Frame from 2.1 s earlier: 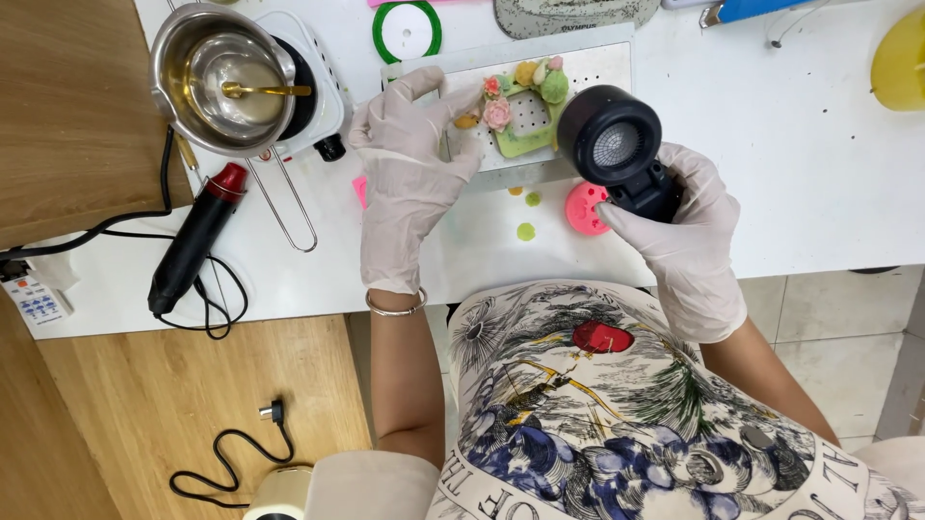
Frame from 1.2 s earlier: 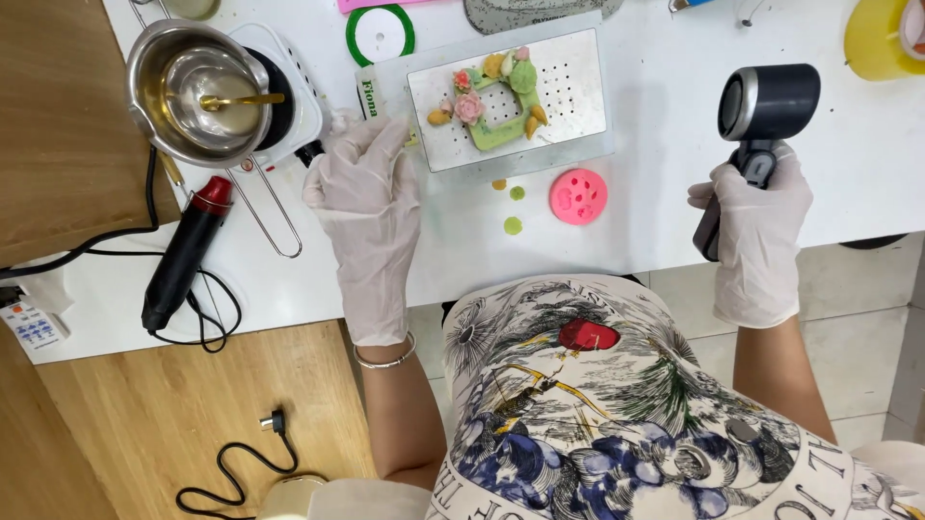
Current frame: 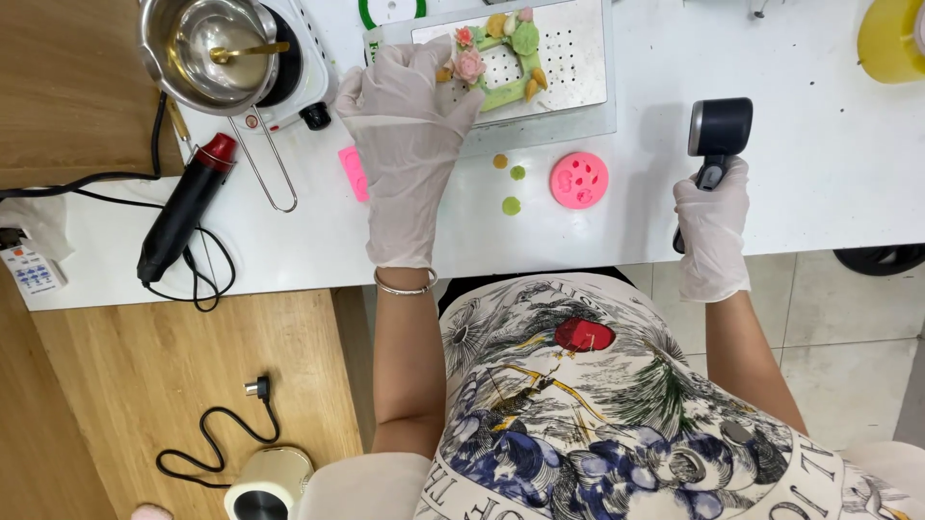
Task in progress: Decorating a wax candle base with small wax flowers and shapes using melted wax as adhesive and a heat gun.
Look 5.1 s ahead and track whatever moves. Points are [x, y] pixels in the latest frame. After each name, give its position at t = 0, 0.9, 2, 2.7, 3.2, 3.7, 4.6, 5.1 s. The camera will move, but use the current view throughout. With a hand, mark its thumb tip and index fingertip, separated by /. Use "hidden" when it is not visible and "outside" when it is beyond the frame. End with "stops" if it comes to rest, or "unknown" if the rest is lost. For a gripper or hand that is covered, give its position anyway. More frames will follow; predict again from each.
black handheld fan: [715, 153] [701, 150] [700, 149] [685, 147] [680, 150] [659, 174] stops
large pink wax rose: [468, 65] [462, 85] [469, 79] [471, 78] [465, 83] stops
left hand: [480, 98]/[443, 43] [466, 108]/[425, 74] [494, 97]/[454, 79] stops
right hand: [685, 184]/[707, 163] [675, 182]/[709, 154] [670, 178]/[706, 152] [657, 168]/[702, 146] [654, 174]/[733, 141] [490, 30]/[456, 23] unknown

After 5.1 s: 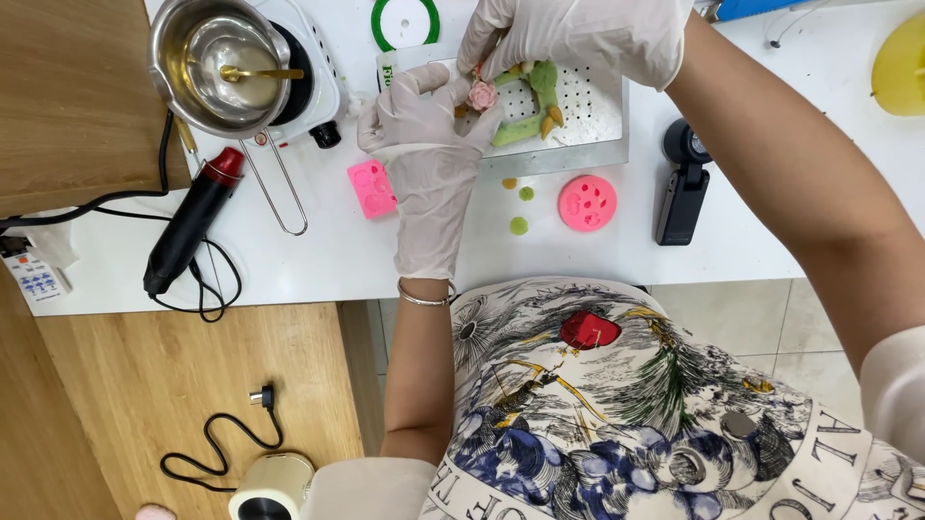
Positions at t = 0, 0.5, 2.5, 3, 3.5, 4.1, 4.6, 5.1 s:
small pale pink wax bud: hidden hidden hidden [469, 108] [465, 113] [474, 145] [513, 129] [558, 111]
amber wax leaf: [461, 111] [461, 111] [461, 111] [454, 113] [447, 121] [442, 121] [442, 121] hidden
left hand: [504, 115]/[464, 83] [504, 115]/[463, 85] [467, 143]/[456, 100] [480, 128]/[462, 101] [472, 128]/[456, 112] [479, 153]/[468, 136] [524, 196]/[528, 184] [524, 164]/[487, 135]

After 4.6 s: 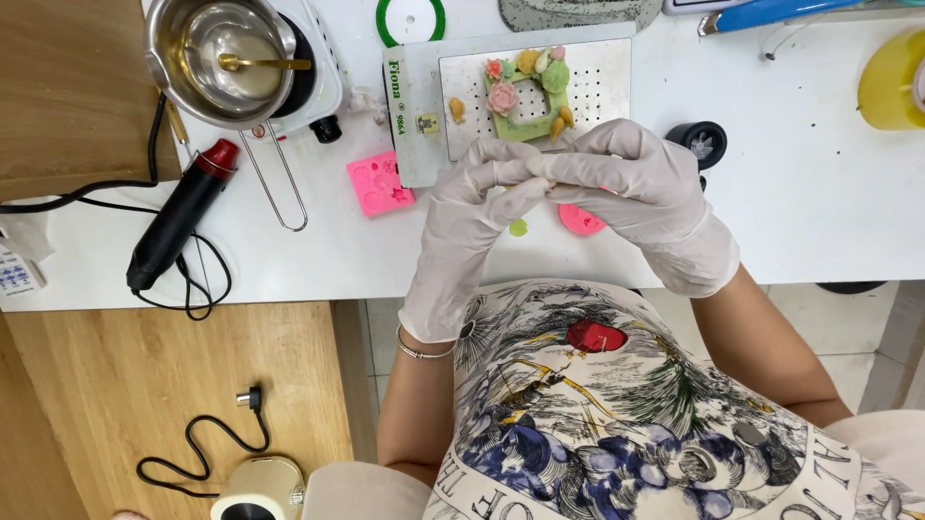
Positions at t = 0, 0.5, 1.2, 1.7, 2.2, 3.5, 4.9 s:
small pale pink wax bud: [531, 118] [579, 100] [518, 76] [518, 75] [518, 75] [524, 80] [528, 89]
left hand: [540, 186]/[543, 175] [539, 155]/[502, 124] [536, 121]/[484, 95] [530, 115]/[490, 93] [535, 122]/[486, 87] [541, 120]/[489, 69] [543, 125]/[490, 57]
right hand: [556, 198]/[554, 165] [575, 113]/[581, 97] [527, 90]/[529, 68] [526, 86]/[525, 62] [528, 91]/[516, 55] [538, 97]/[523, 58] [533, 102]/[542, 84]

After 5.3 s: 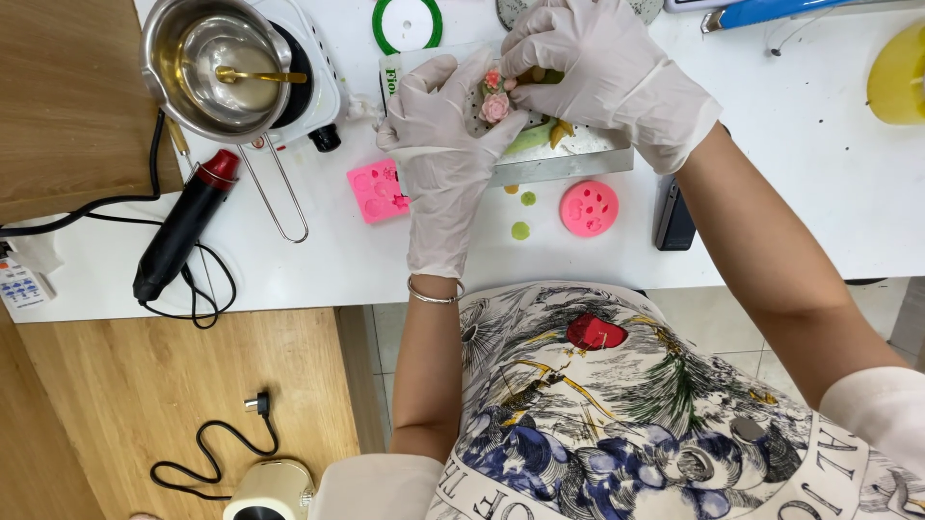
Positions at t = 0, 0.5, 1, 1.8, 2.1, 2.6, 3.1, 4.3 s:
small pale pink wax bud: [509, 85] [506, 84] [507, 85] [507, 85] [508, 88] [505, 91] [512, 83] [581, 82]
left hand: [528, 121]/[481, 56] [531, 123]/[468, 59] [527, 127]/[478, 100] [515, 124]/[473, 103] [518, 132]/[468, 95] [519, 127]/[475, 106] [512, 121]/[475, 94] [509, 126]/[472, 101]
right hand: [516, 99]/[524, 78] [517, 97]/[517, 75] [517, 102]/[512, 73] [516, 98]/[513, 73] [516, 102]/[514, 81] [516, 106]/[515, 84] [514, 91]/[524, 78] [499, 22]/[465, 17]

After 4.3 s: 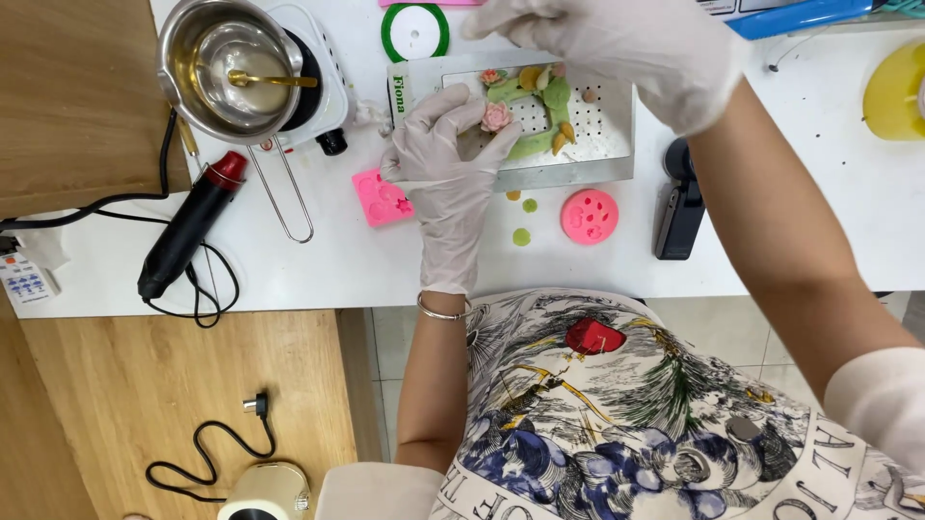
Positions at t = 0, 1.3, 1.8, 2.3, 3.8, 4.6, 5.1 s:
small pale pink wax bud: [590, 95] [590, 95] [590, 95] [590, 95] [515, 100] stops
left hand: [518, 134]/[483, 109] [512, 122]/[479, 108] [528, 127]/[475, 99] [531, 131]/[465, 91] [533, 138]/[482, 87] [534, 139]/[479, 85] [513, 168]/[452, 110]

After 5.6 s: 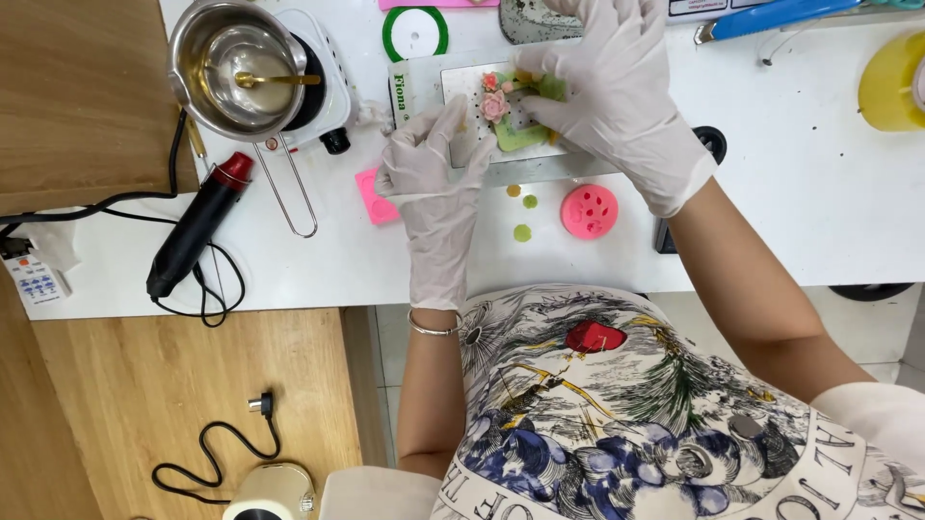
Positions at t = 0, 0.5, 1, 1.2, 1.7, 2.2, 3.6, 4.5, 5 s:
large pink wax rose: [493, 105] [493, 105] [493, 105] [493, 105] [493, 105] [493, 105] [456, 134] [463, 139] [463, 139]
small pale pink wax bud: [507, 87] [508, 86] [509, 85] [509, 83] [621, 51] [594, 82] stops
coral wax flower on green backing: [490, 82] [490, 82] [490, 82] [490, 82] [490, 82] [490, 82] [490, 82] [385, 78] [260, 191]
left hand: [495, 144]/[459, 101] [499, 132]/[468, 84] [517, 131]/[475, 63] [518, 130]/[478, 66] [521, 135]/[468, 73] [488, 74]/[459, 33] [480, 140]/[443, 94] [365, 82]/[376, 52] [257, 193]/[269, 166]
right hand: [538, 105]/[533, 61] [523, 102]/[518, 72] [524, 99]/[519, 76] [522, 101]/[520, 77] [623, 60]/[632, 49] [608, 110]/[622, 75] [672, 137]/[679, 130] [662, 125]/[669, 116] [362, 56]/outside

